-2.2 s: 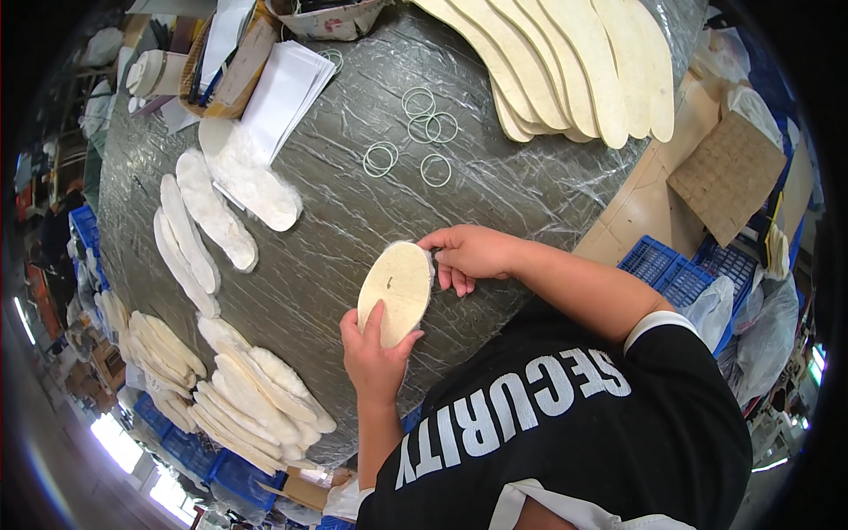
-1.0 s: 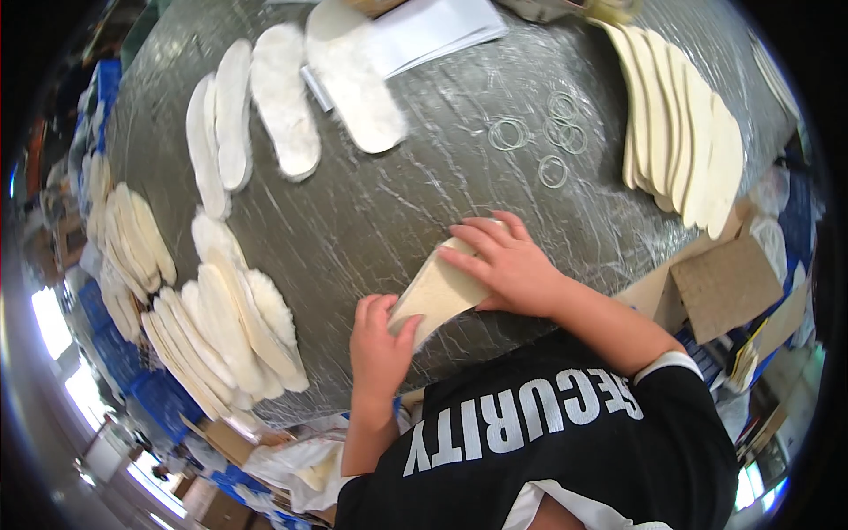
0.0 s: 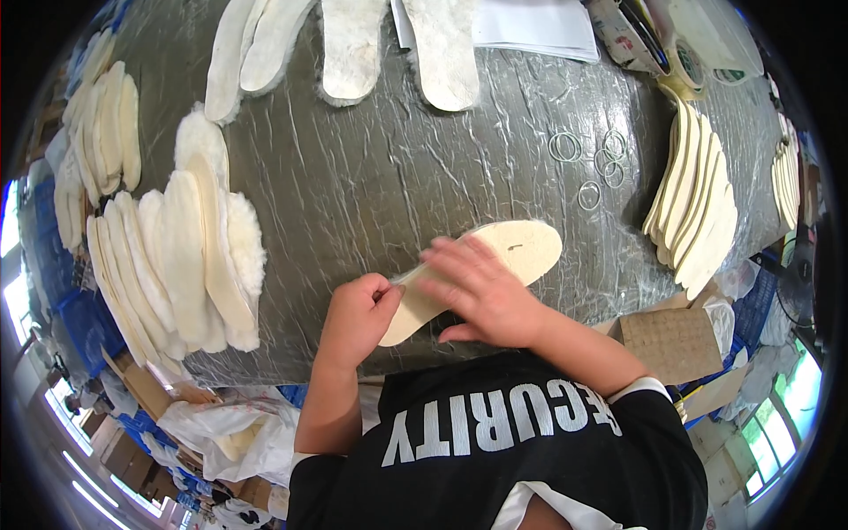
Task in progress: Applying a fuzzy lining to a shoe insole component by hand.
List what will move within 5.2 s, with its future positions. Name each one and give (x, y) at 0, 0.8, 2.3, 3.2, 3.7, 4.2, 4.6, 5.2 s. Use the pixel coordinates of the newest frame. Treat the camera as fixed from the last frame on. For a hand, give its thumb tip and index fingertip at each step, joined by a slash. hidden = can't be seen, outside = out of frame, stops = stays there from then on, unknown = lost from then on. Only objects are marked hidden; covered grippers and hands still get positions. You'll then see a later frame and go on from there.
cream felt insole: (457, 272) (495, 266) (504, 296) (536, 299) (514, 307) (486, 320) (487, 318) (488, 328)
white fuzzy lining: (411, 274) (422, 275) (456, 296) (466, 319) (460, 338) (462, 326) (460, 329) (481, 316)
left hand: (396, 292)/(391, 299) (399, 303)/(397, 300) (448, 322)/(450, 320) (448, 340)/(446, 345) (456, 359)/(446, 341) (432, 356)/(427, 350) (444, 354)/(434, 343) (439, 350)/(439, 345)
right hand: (449, 339)/(417, 281) (438, 311)/(434, 300) (480, 289)/(480, 277) (472, 337)/(477, 328) (473, 345)/(473, 321) (478, 344)/(469, 321) (477, 342)/(482, 327) (496, 330)/(504, 319)

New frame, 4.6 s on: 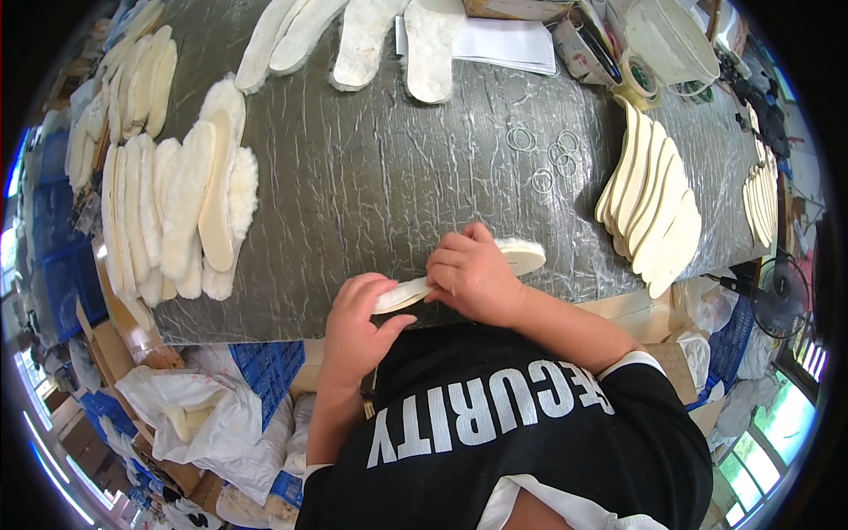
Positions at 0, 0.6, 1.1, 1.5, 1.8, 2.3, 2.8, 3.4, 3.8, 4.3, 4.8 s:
cream felt insole: (444, 278) (443, 288) (448, 290) (452, 292) (465, 287) (449, 269) (459, 300) hidden hidden hidden hidden
white fuzzy lining: (417, 286) (437, 274) (439, 268) (442, 267) (446, 260) (437, 295) (453, 310) (436, 252) (431, 259) (444, 257) (183, 200)
left hand: (400, 311)/(392, 295) (396, 307)/(396, 297) (424, 297)/(427, 288) (421, 295)/(426, 287) (396, 294)/(392, 273) (372, 253)/(364, 232) (430, 301)/(432, 286) (399, 257)/(393, 228) (423, 278)/(420, 231) (423, 278)/(402, 254) (155, 256)/(146, 248)
right hand: (433, 305)/(438, 287) (452, 293)/(459, 279) (456, 291)/(460, 282) (467, 292)/(471, 280) (477, 282)/(483, 267) (456, 311)/(418, 243) (459, 334)/(424, 295) (435, 297)/(432, 256) (435, 310)/(436, 237) (464, 271)/(480, 212) (506, 234)/(513, 211)

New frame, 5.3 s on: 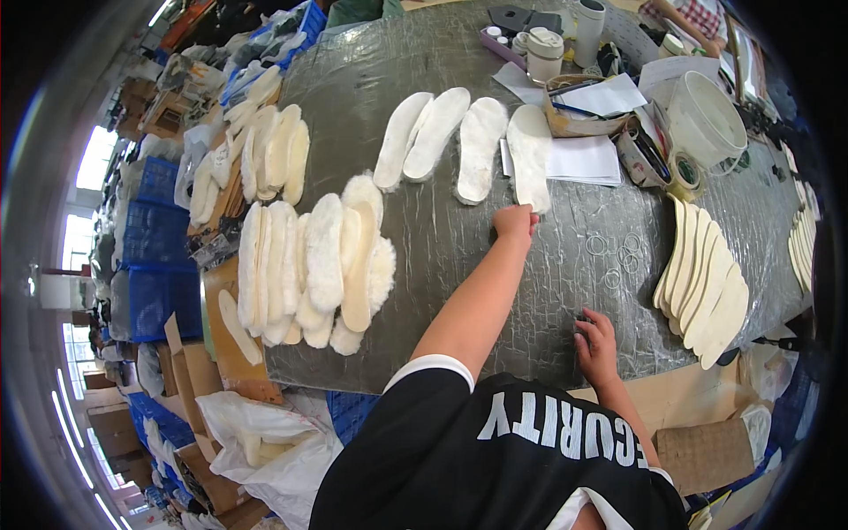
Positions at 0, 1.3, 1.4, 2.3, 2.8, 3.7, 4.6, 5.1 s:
cream felt insole: (726, 315) (722, 329) (724, 327) (715, 304) (581, 333) (561, 350) stops
white fuzzy lining: (530, 156) (659, 372) (692, 373) (692, 373) (599, 350) (594, 362) stops
left hand: (531, 207)/(528, 208) (589, 345)/(594, 336) (635, 362)/(649, 353) (723, 273)/(718, 281) (519, 365)/(533, 323) (500, 368)/(524, 336) (503, 370)/(523, 337) unknown
right hand: (576, 340)/(579, 326) (687, 370)/(703, 354) (696, 364)/(704, 354) (666, 380)/(679, 369) (585, 363)/(575, 345) (576, 360)/(563, 343) stops

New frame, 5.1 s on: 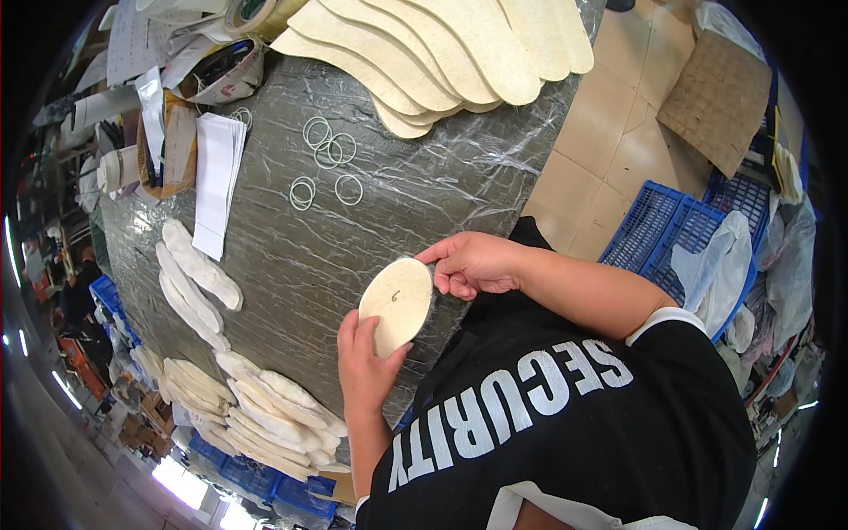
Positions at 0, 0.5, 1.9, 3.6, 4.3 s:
cream felt insole: (394, 320) (397, 318) (395, 314) (377, 312) (376, 302)
white fuzzy lining: (429, 281) (399, 263) (326, 334) (299, 397) (295, 393)
right hand: (441, 282)/(415, 266) (433, 287)/(434, 259) (437, 322)/(365, 294) (363, 318)/(359, 313) (358, 312)/(343, 300)

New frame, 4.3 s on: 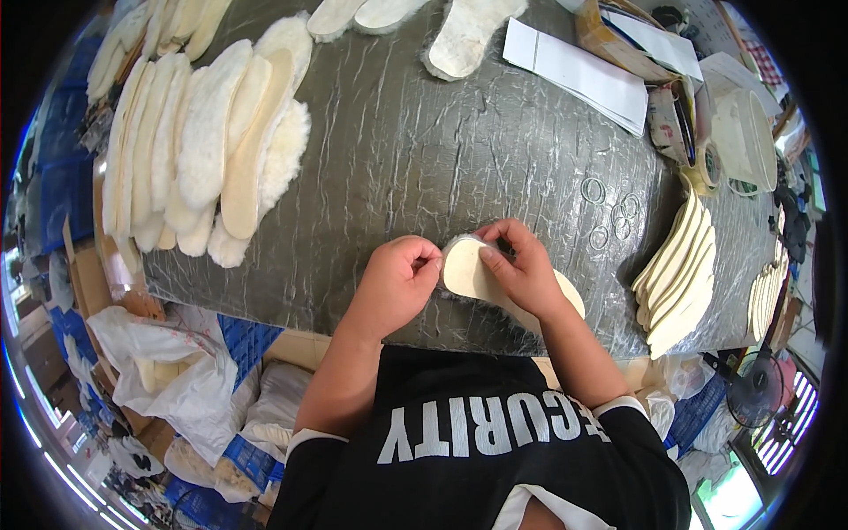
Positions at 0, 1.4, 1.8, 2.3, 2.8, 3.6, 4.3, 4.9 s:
cream felt insole: (507, 278) (500, 287) (505, 293) (525, 346) (530, 370) hidden hidden hidden
white fuzzy lining: (457, 242) (461, 242) (486, 308) (519, 360) (530, 384) (501, 303) (483, 290) (250, 103)
left hand: (435, 264)/(438, 265) (440, 257)/(436, 256) (422, 236)/(419, 224) (474, 328)/(478, 299) (493, 363)/(506, 340) (466, 302)/(476, 265) (452, 308)/(454, 261) (178, 220)/(177, 192)
right hand: (478, 254)/(482, 231) (471, 267)/(471, 250) (484, 252)/(476, 262) (467, 292)/(450, 309) (453, 333)/(445, 334) (516, 314)/(521, 283) (469, 331)/(493, 272) (568, 302)/(592, 289)

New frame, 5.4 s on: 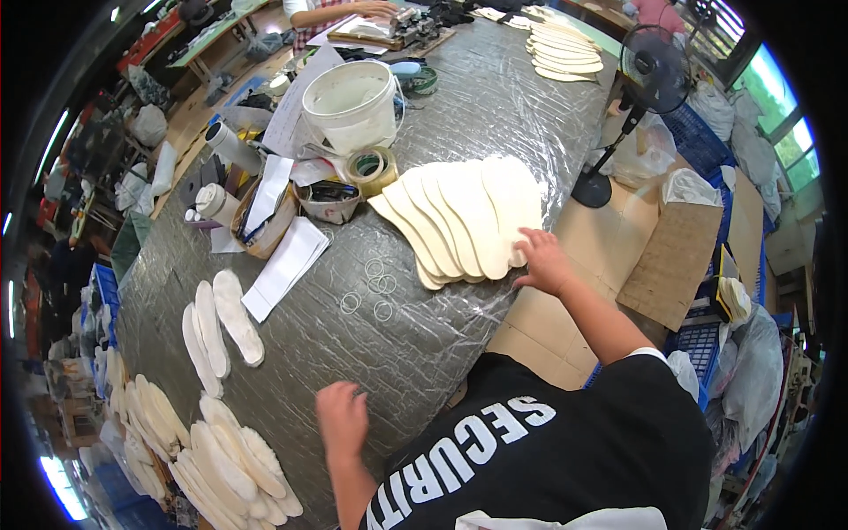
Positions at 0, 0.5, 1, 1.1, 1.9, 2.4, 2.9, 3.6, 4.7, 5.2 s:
cream felt insole: (521, 209) (490, 159) (323, 376) (304, 419) (258, 475) (288, 475) (329, 484) (307, 463) (307, 449) (309, 448)
white fuzzy lining: (237, 317) (237, 317) (237, 317) (237, 317) (295, 407) (325, 443) (306, 429) (332, 428) stops
left hand: (362, 401)/(353, 390) (470, 245)/(454, 241) (315, 380)/(329, 356) (296, 429)/(308, 404) (273, 499)/(288, 474) (306, 497)/(305, 482) (372, 499)/(334, 497) (343, 492)/(316, 482) (341, 483)/(309, 468) (342, 481)/(310, 467)
right hand: (517, 281)/(516, 249) (519, 193)/(520, 186) (414, 333)/(396, 315) (374, 350)/(361, 338) (348, 456)/(347, 451) (370, 500)/(357, 501) (325, 449)/(319, 450) (337, 409)/(339, 414) (330, 413)/(327, 415) (330, 413)/(327, 416)

